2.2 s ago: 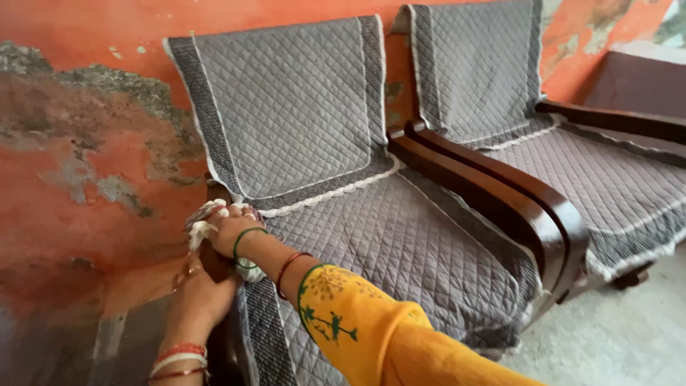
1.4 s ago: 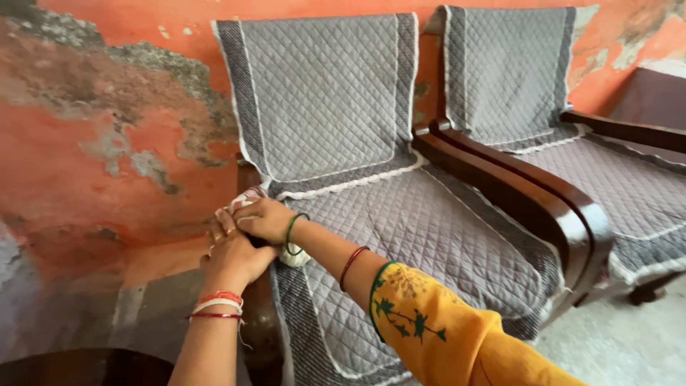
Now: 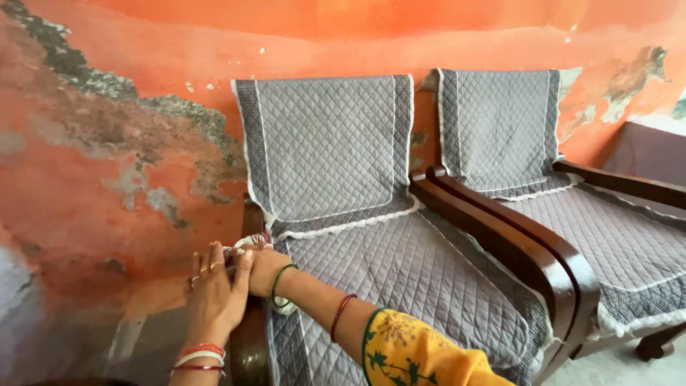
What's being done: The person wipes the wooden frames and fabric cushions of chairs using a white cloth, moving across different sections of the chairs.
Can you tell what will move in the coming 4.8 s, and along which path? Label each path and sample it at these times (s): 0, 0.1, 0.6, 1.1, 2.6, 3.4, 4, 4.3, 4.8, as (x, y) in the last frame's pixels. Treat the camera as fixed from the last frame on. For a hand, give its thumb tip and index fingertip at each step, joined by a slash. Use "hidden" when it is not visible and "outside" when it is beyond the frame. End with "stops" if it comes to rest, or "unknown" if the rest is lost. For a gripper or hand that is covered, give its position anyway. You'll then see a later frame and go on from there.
white cloth with red stripes: (254, 246) (255, 250) (199, 337) (118, 328) outside outside (40, 364) (127, 344) (220, 340)
left hand: (250, 257)/(215, 244) (246, 261)/(212, 249) (138, 281)/(115, 273) (23, 366)/(7, 368) outside outside outside outside (130, 340)/(81, 340)
right hand: (231, 279)/(226, 272) (232, 285)/(229, 265) (186, 323)/(148, 316) outside/(29, 351) outside outside outside outside/(16, 371) (215, 334)/(213, 336)

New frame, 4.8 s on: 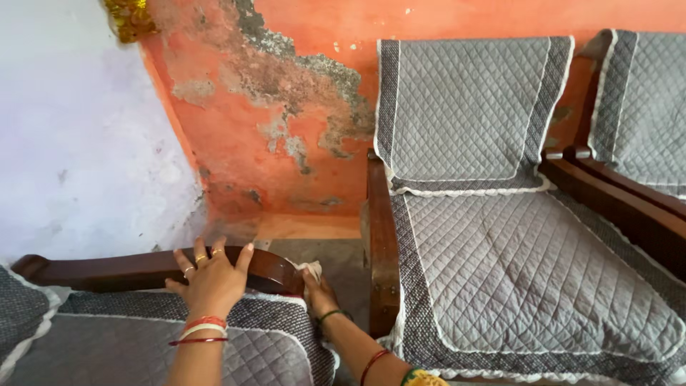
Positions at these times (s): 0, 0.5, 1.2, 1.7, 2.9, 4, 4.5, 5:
white cloth with red stripes: (309, 272) (280, 251) (286, 266) (276, 272) (344, 219) (355, 193) (344, 185) (362, 202)
left hand: (250, 247)/(221, 239) (251, 243)/(236, 240) (254, 245)/(239, 245) (249, 233)/(229, 239) (269, 225)/(238, 219) (367, 192)/(344, 183) (373, 191)/(344, 185) (357, 178)/(339, 178)
right hand: (306, 266)/(304, 269) (289, 248)/(281, 254) (294, 262)/(288, 267) (259, 240)/(259, 251) (286, 225)/(287, 201) (343, 225)/(339, 207) (339, 190)/(334, 183) (339, 202)/(337, 198)

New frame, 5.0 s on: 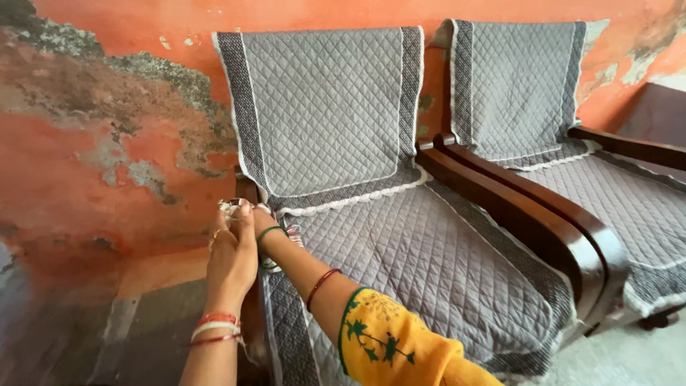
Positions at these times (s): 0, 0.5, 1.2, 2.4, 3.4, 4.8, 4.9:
white cloth with red stripes: (260, 220) (272, 243) (280, 269) (242, 209) (265, 277) (258, 221) (255, 228)
left hand: (246, 210)/(223, 208) (232, 229)/(200, 247) (220, 236)/(195, 244) (246, 252)/(222, 231) (240, 236)/(230, 229) (240, 239)/(211, 243) (236, 234)/(206, 238)
right hand: (232, 226)/(229, 221) (232, 271)/(231, 256) (213, 320)/(212, 267) (226, 233)/(226, 221) (253, 292)/(256, 267) (230, 246)/(235, 225) (238, 261)/(242, 244)

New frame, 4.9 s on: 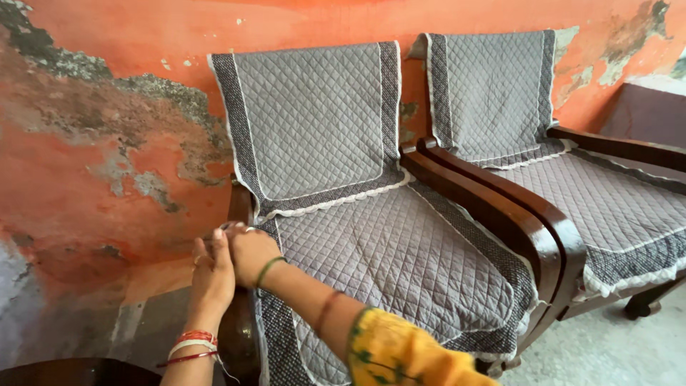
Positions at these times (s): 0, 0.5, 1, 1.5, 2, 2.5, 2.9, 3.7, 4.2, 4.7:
white cloth with red stripes: (238, 227) (222, 222) (231, 210) (230, 227) (243, 273) (224, 261) (229, 250) (232, 240) (233, 219) (231, 214)
left hand: (219, 231)/(195, 239) (228, 233)/(199, 234) (235, 253)/(230, 245) (225, 235)/(227, 254) (217, 237)/(213, 237) (185, 239)/(194, 259) (194, 243)/(196, 259) (218, 236)/(219, 241) (237, 224)/(219, 217) (245, 244)/(225, 232)
right hand: (222, 256)/(227, 242) (218, 246)/(210, 241) (224, 216)/(225, 218) (221, 230)/(226, 226) (230, 287)/(225, 265) (215, 311)/(221, 292) (214, 295)/(220, 283) (222, 277)/(230, 266) (227, 242)/(227, 237) (221, 224)/(222, 218)

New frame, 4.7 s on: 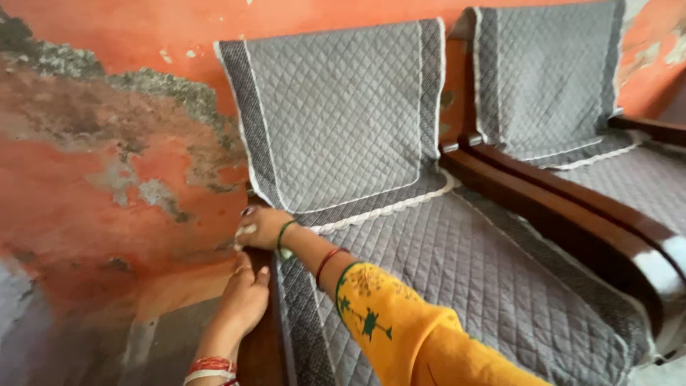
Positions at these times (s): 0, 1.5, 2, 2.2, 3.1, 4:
white cloth with red stripes: (248, 229) (194, 365) outside hidden hidden hidden
left hand: (265, 266)/(242, 250) outside/(38, 344) outside unknown
right hand: (237, 242)/(237, 233) (171, 373)/(163, 354) outside unknown

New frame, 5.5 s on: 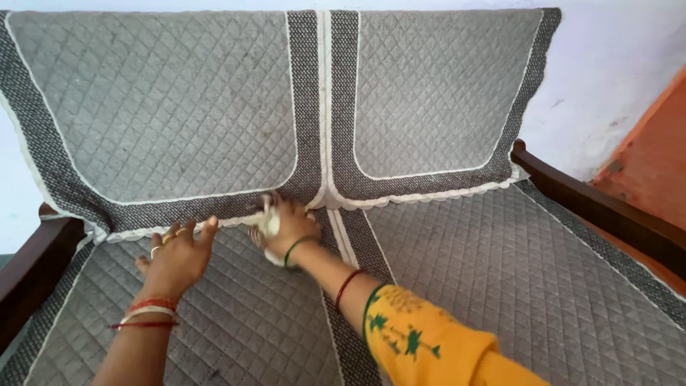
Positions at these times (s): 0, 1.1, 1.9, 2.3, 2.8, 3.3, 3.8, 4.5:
white cloth with red stripes: (269, 223) (225, 230) (203, 352) (404, 234) (383, 212) (396, 204) (413, 207) (524, 215)
left hand: (213, 221)/(192, 220) (190, 216)/(167, 208) (260, 190)/(235, 185) (311, 205)/(284, 193) (372, 225)/(345, 216) (366, 235)/(351, 215) (380, 232)/(371, 216) (397, 235)/(389, 212)
right hand: (257, 237)/(272, 210) (222, 256)/(221, 230) (173, 343)/(157, 301) (408, 229)/(410, 213) (365, 253)/(362, 230) (391, 233)/(374, 216) (399, 234)/(384, 212) (527, 233)/(533, 214)

